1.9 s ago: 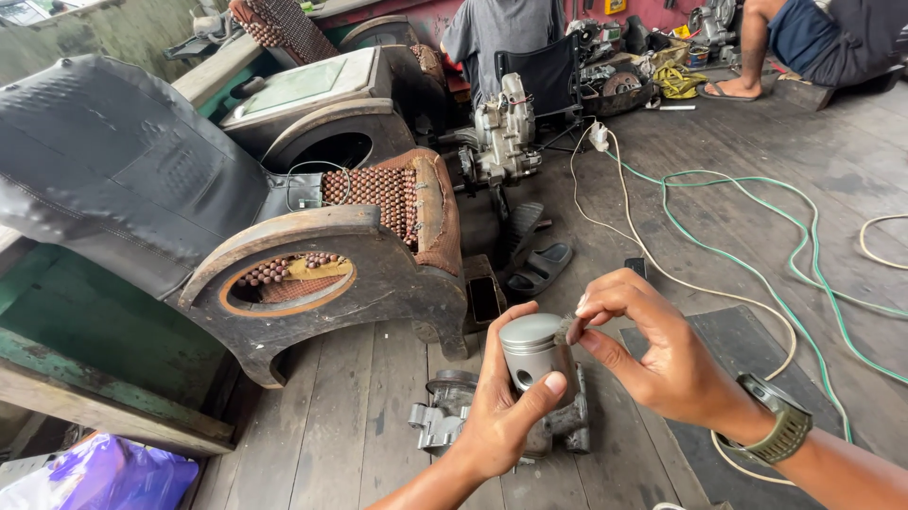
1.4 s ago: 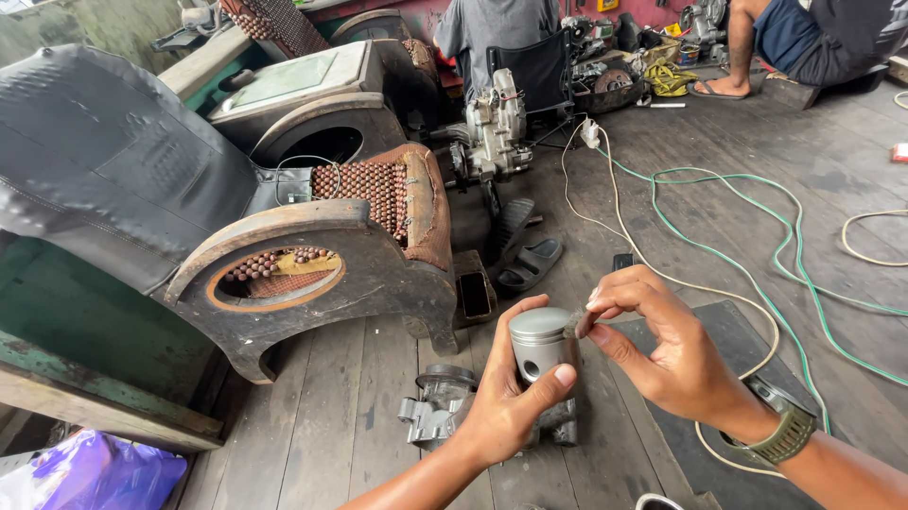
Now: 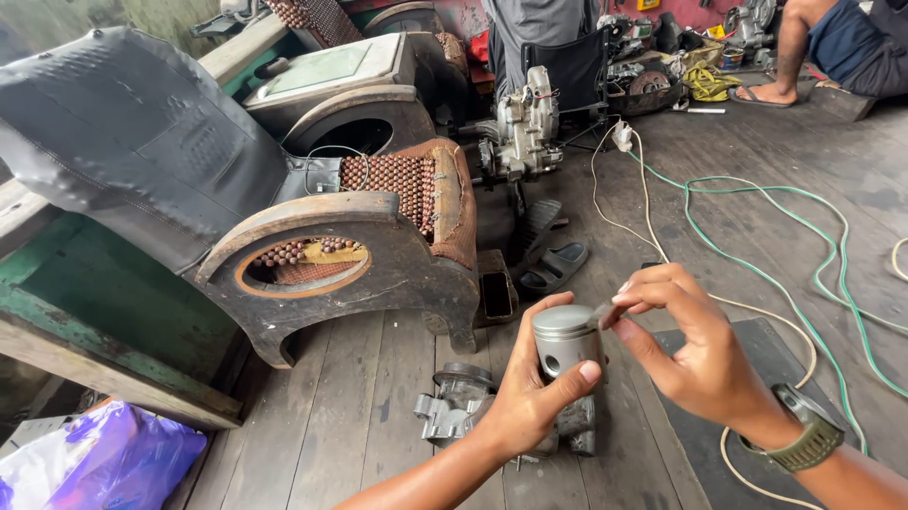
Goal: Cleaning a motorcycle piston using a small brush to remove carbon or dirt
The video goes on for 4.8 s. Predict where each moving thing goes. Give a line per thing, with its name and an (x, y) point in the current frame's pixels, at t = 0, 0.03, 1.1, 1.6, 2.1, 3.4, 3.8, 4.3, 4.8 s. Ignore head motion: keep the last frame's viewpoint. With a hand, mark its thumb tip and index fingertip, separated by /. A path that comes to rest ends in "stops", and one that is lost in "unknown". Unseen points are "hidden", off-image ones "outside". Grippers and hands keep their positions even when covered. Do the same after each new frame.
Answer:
small red-handled brush: (609, 316) (610, 321) (612, 340) (612, 339) (624, 328) (607, 336) (612, 321) (615, 324) (610, 330)
left hand: (590, 370)/(569, 297) (591, 372)/(571, 299) (600, 377)/(584, 312) (601, 373)/(582, 310) (602, 376)/(587, 309) (591, 369)/(571, 299) (588, 372)/(575, 302) stops
right hand: (622, 331)/(619, 306) (622, 337)/(617, 310) (618, 360)/(613, 327) (626, 355)/(620, 325) (634, 349)/(628, 319) (620, 346)/(609, 319) (623, 332)/(609, 312) stops

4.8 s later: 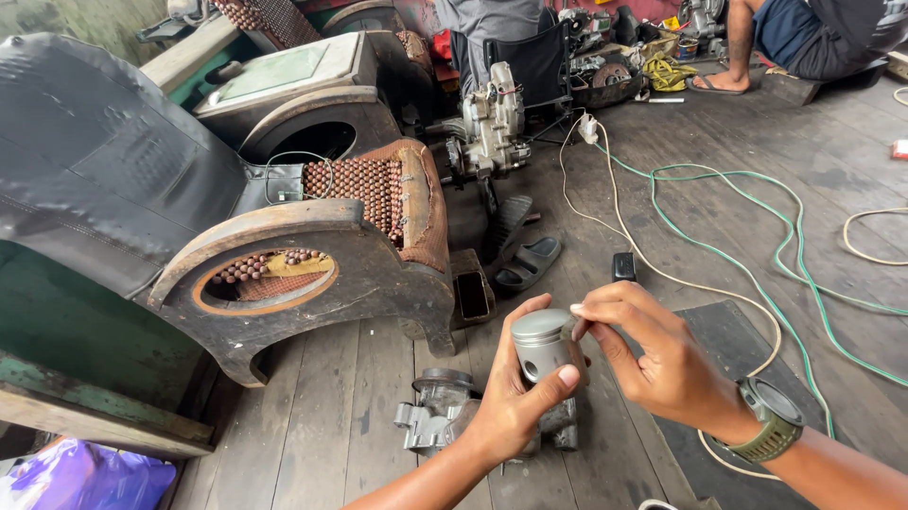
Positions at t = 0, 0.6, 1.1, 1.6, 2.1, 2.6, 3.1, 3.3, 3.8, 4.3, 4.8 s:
small red-handled brush: (580, 327) (580, 326) (569, 336) (578, 319) (580, 325) (579, 327) (588, 312) (591, 306) (586, 321) (581, 329) (591, 310)
left hand: (569, 374)/(547, 301) (561, 371)/(543, 299) (540, 375)/(530, 294) (549, 378)/(535, 295) (555, 375)/(537, 294) (557, 373)/(544, 294) (560, 371)/(544, 291) (557, 372)/(546, 290) (569, 376)/(551, 297) stops
right hand: (593, 334)/(577, 314) (594, 331)/(575, 312) (586, 339)/(570, 321) (592, 330)/(576, 309) (595, 330)/(578, 313) (597, 331)/(577, 313) (599, 322)/(597, 301) (602, 314)/(602, 297) (600, 330)/(598, 309) (598, 339)/(593, 316) (601, 319)/(600, 300)

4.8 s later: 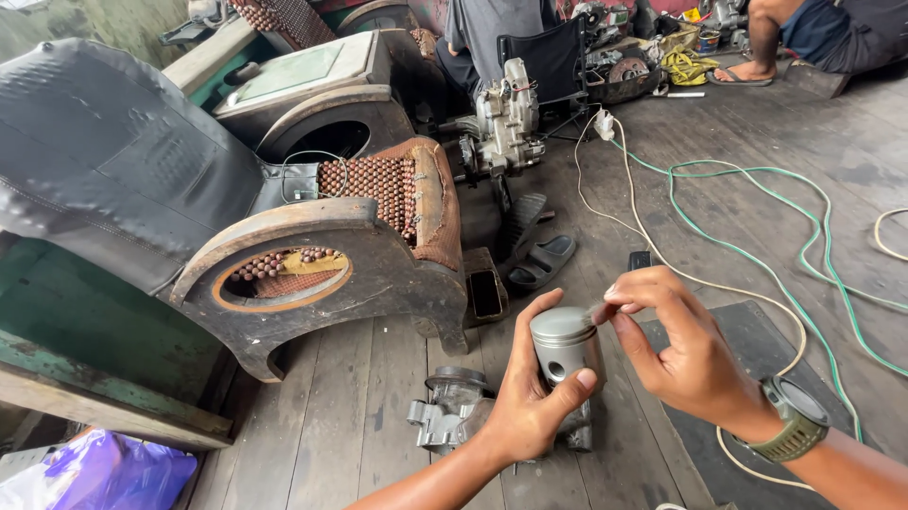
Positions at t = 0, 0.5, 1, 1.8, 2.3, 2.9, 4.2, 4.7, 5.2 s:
silver metal piston: (567, 348) (568, 352) (573, 359) (565, 355) (567, 350) (564, 350) (546, 351) (537, 331) (524, 336)
small red-handled brush: (604, 312) (608, 333) (613, 332) (605, 332) (608, 329) (607, 318) (592, 335) (648, 314) (670, 358)
left hand: (585, 379)/(558, 295) (587, 381)/(562, 297) (583, 396)/(567, 302) (595, 383)/(558, 318) (591, 380)/(561, 308) (577, 376)/(563, 303) (584, 375)/(537, 318) (540, 342)/(535, 287) (494, 319)/(524, 287)
right hand: (616, 321)/(615, 301) (617, 342)/(617, 317) (624, 345)/(621, 317) (621, 338)/(614, 314) (621, 338)/(615, 313) (621, 325)/(617, 303) (608, 345)/(602, 320) (620, 333)/(604, 311) (653, 347)/(612, 337)

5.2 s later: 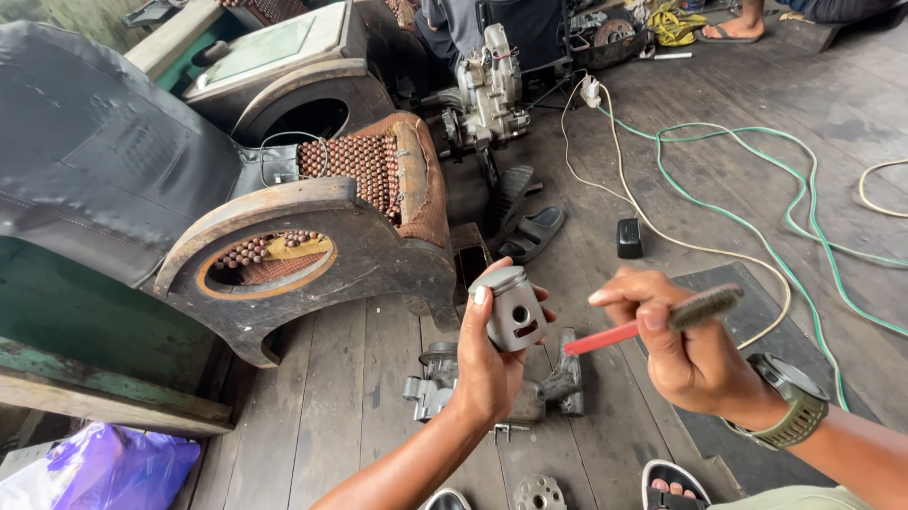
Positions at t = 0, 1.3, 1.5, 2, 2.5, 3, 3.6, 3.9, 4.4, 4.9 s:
silver metal piston: (511, 309) (522, 312) (516, 308) (525, 310) (527, 310) (526, 304) (538, 321) stops
small red-handled brush: (653, 322) (616, 332) (610, 332) (597, 337) (611, 325) (662, 284) (573, 315) (575, 319) (590, 291) (567, 334)
left hand: (479, 293)/(509, 260) (503, 297)/(524, 270) (497, 292)/(521, 267) (503, 294)/(526, 271) (503, 295)/(526, 272) (499, 287)/(518, 266) (494, 294)/(541, 274) (488, 292)/(535, 269) (495, 292)/(545, 272) (492, 292)/(538, 271)
right hand: (636, 312)/(596, 305) (584, 349)/(582, 328) (582, 347)/(576, 337) (580, 349)/(563, 331) (586, 344)/(594, 322) (636, 294)/(632, 269) (582, 323)/(556, 296) (590, 326)/(560, 296) (605, 303)/(604, 285) (583, 338)/(582, 326)

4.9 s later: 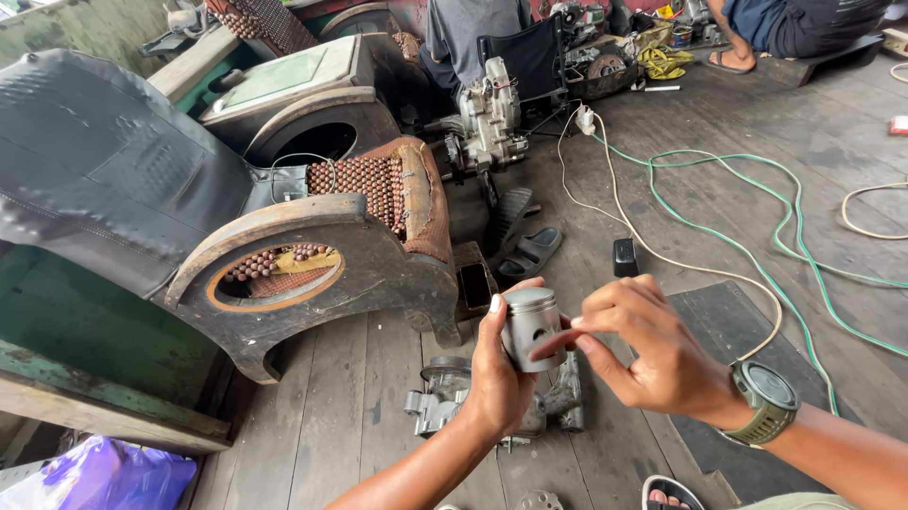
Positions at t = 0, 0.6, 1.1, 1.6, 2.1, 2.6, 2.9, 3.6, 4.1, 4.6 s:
silver metal piston: (533, 330) (526, 321) (523, 315) (521, 318) (523, 307) (523, 308) (524, 310) stops
small red-handled brush: (566, 339) (559, 345) (567, 294) (560, 314) (564, 316) (573, 288) (574, 291) (556, 328) (573, 302) (554, 335)
left hand: (494, 300)/(537, 281) (488, 301)/(525, 271) (500, 307)/(515, 274) (497, 309)/(515, 283) (503, 311)/(514, 271) (493, 303)/(513, 279) stops
right hand: (581, 342)/(580, 330) (579, 349)/(573, 336) (591, 305)/(584, 289) (582, 325)/(582, 315) (584, 328)/(583, 319) (593, 304)/(585, 288) (592, 309)/(582, 291) (579, 340)/(562, 318) (592, 314)/(581, 296) (577, 344)/(561, 325)

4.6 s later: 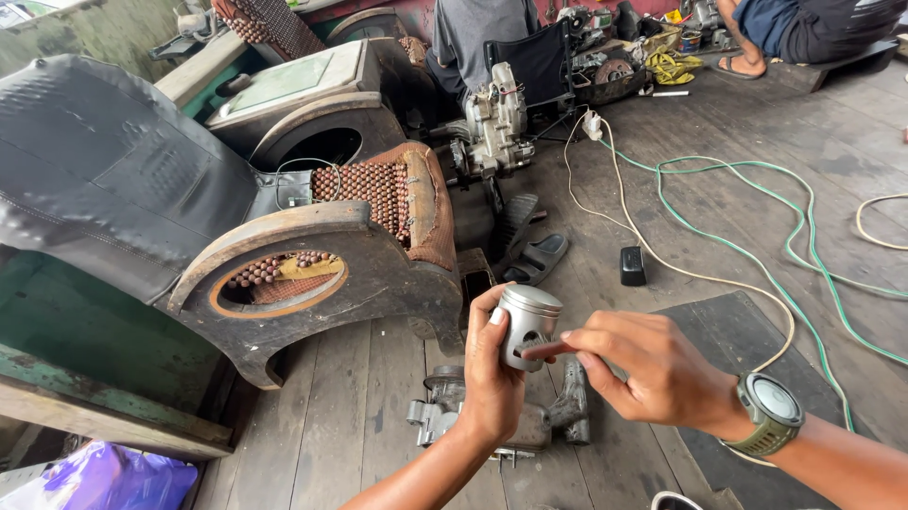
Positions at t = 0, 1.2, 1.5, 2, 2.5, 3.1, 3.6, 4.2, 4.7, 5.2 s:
small red-handled brush: (560, 347) (572, 335) (574, 326) (570, 330) (567, 346) (575, 326) (564, 346) (570, 340) (576, 326) (570, 336)
right hand: (584, 357)/(567, 338) (592, 344)/(578, 326) (597, 335)/(583, 317) (589, 339)/(578, 320) (589, 358)/(575, 338) (595, 335)/(583, 318) (588, 359)/(574, 340) (591, 355)/(573, 331) (595, 336)/(583, 320) (592, 347)/(577, 331)

